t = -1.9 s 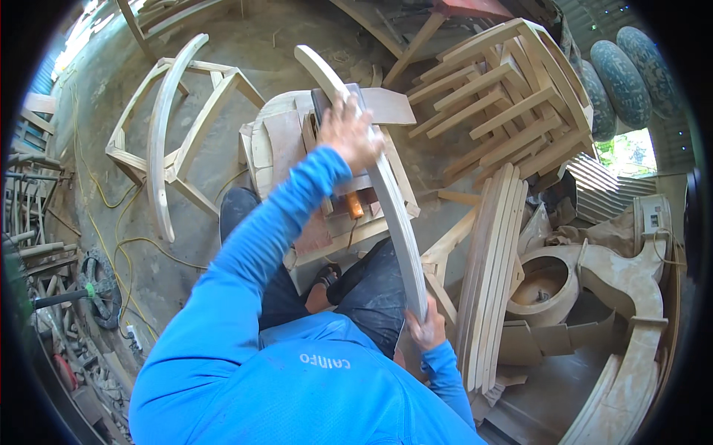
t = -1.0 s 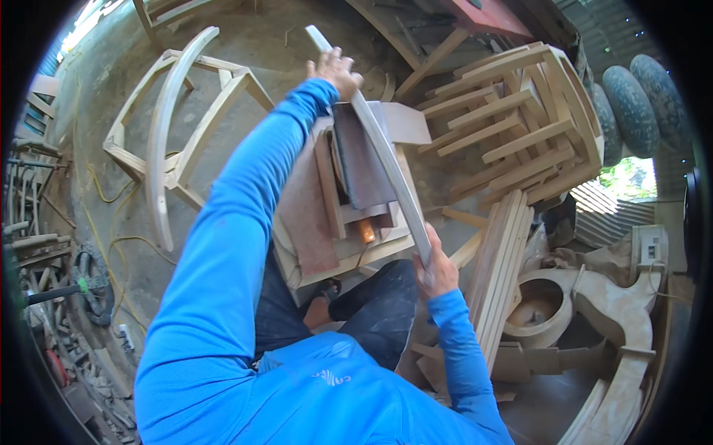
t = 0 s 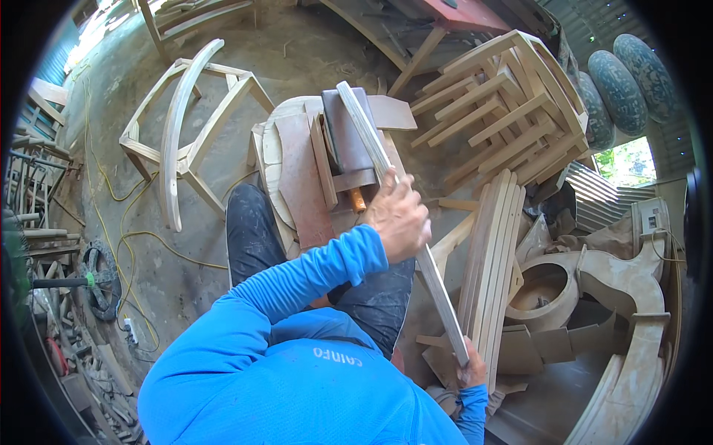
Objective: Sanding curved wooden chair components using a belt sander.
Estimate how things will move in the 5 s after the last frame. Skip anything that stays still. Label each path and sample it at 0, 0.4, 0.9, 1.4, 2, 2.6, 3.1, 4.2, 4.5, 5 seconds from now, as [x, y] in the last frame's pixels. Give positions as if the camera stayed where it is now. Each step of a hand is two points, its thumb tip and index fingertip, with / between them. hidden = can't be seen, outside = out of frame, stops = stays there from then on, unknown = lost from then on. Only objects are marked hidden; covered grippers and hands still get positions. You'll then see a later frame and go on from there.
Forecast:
curved wooden chair rail: [410, 228] [392, 174] [362, 99] [428, 217] [434, 213] [363, 100] [431, 227] [344, 97] [387, 152] [441, 225]
left hand: [424, 225]/[414, 213] [395, 155]/[393, 146] [386, 142]/[385, 106] [431, 232]/[435, 221] [428, 212]/[435, 199] [360, 119]/[360, 81] [468, 287]/[451, 239] [362, 85]/[354, 85] [408, 165]/[394, 141] [456, 275]/[460, 259]
right hand: [459, 355]/[467, 336] [470, 298]/[472, 269] [425, 170]/[414, 135] [528, 343]/[544, 340] [584, 321]/[572, 331] [420, 134]/[436, 134] [550, 337]/[553, 331] [381, 135]/[392, 131] [456, 254]/[474, 253] [514, 409]/[535, 406]

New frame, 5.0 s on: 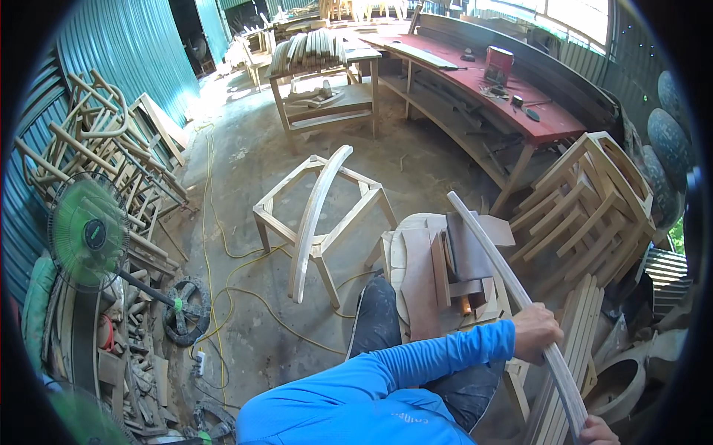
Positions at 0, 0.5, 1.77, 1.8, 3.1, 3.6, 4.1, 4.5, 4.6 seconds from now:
curved wooden chair rail: [530, 314] [486, 241] [546, 304] [544, 300] [535, 327] [527, 310] [488, 228] [506, 275] [519, 307]
left hand: [537, 359]/[541, 345] [480, 250]/[494, 236] [550, 312]/[544, 300] [547, 304]/[541, 293] [536, 352]/[538, 341] [527, 355]/[540, 342] [498, 296]/[504, 260] [511, 312]/[520, 272] [520, 325]/[533, 284]
right hand: outside/[588, 442] [509, 296]/[519, 296] unknown

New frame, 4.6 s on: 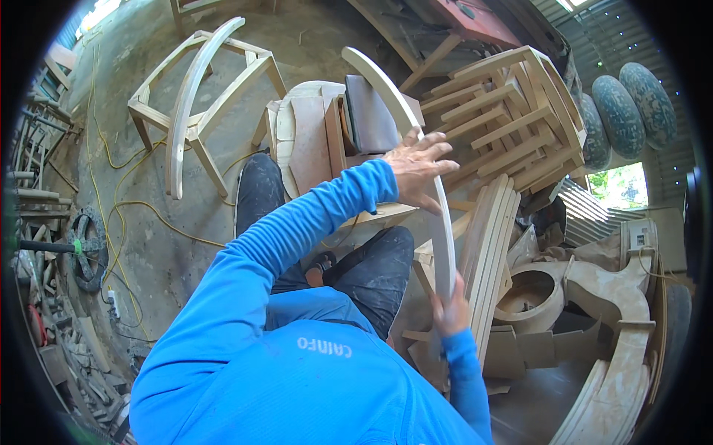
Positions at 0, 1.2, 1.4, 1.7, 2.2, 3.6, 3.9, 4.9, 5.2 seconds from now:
curved wooden chair rail: [435, 189] [394, 109] [403, 157] [404, 231] [383, 215] [434, 260] [520, 272] [423, 186] [386, 194]
left hand: [438, 211]/[454, 165] [396, 156]/[383, 138] [365, 140]/[363, 150] [360, 128]/[385, 146] [288, 86]/[301, 93] [291, 151]/[307, 157] [331, 215]/[337, 219] [421, 168]/[422, 154] [391, 168]/[377, 143]
right hand: [433, 292]/[453, 267] [421, 140]/[411, 115] [454, 252]/[449, 219] [451, 351]/[457, 331] [420, 346]/[422, 333] [488, 277]/[485, 263] [472, 269]/[494, 257] [434, 319]/[410, 311] [420, 303]/[393, 317]

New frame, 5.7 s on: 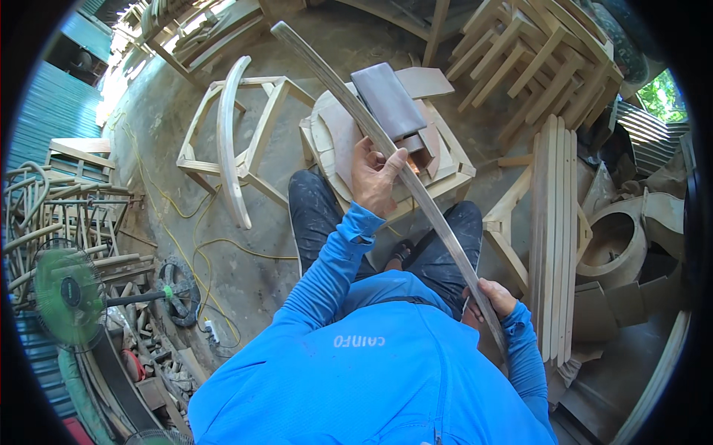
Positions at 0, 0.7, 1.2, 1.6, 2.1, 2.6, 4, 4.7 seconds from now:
curved wooden chair rail: [407, 178] [448, 164] [442, 152] [390, 82] [382, 79] [459, 184] [399, 71] [473, 173]
left hand: [402, 152]/[379, 136] [433, 125]/[407, 108] [435, 121]/[419, 89] [372, 56]/[356, 42] [399, 89]/[387, 67] [482, 200]/[466, 201] [359, 70]/[340, 54] [487, 176]/[454, 164]
right hand: [481, 278]/[465, 298] [482, 303]/[491, 283] [479, 274]/[488, 251] [438, 146]/[446, 136] [428, 135]/[436, 120] [484, 338]/[494, 322] [410, 89]/[419, 78] [522, 326]/[529, 313]

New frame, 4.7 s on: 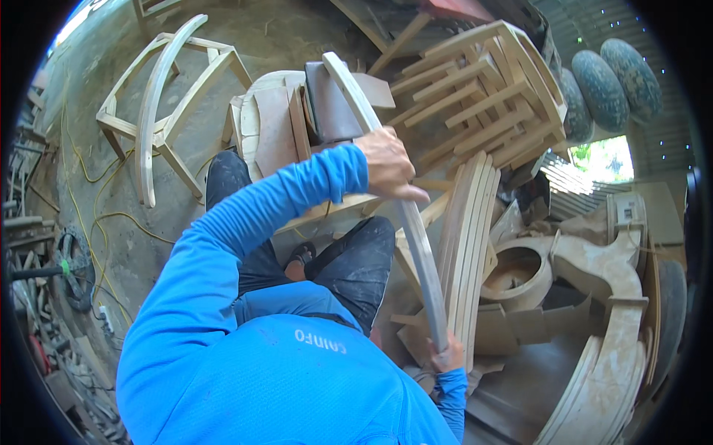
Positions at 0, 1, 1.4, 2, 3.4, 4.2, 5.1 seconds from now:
curved wooden chair rail: [401, 191] [351, 73] [368, 128] [440, 222] [343, 97] [392, 134] [332, 70]
left hand: [422, 199]/[387, 179] [382, 119]/[379, 80] [365, 145]/[369, 131] [456, 245]/[460, 238] [350, 78]/[348, 72] [396, 107]/[387, 103] [363, 135]/[357, 90]
right hand: [430, 340]/[437, 329] [388, 123]/[393, 110] [434, 235]/[437, 210] [576, 363]/[584, 338] [446, 231]/[463, 222] [547, 294]/[558, 279] [398, 139]/[412, 126]

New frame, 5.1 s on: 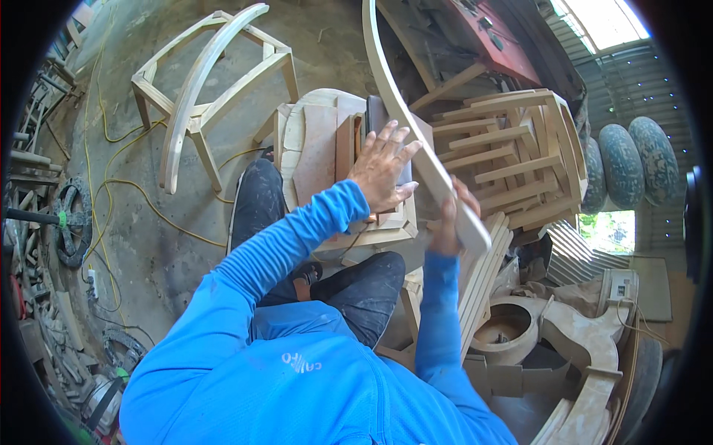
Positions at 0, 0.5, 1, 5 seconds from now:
curved wooden chair rail: [401, 117] [465, 291] [442, 168] [585, 210]
left hand: [413, 188]/[420, 143] [464, 332]/[474, 307] [452, 166]/[440, 145] [524, 195]/[525, 176]
right hand: [446, 203]/[462, 194] outside [502, 310]/[520, 302] unknown

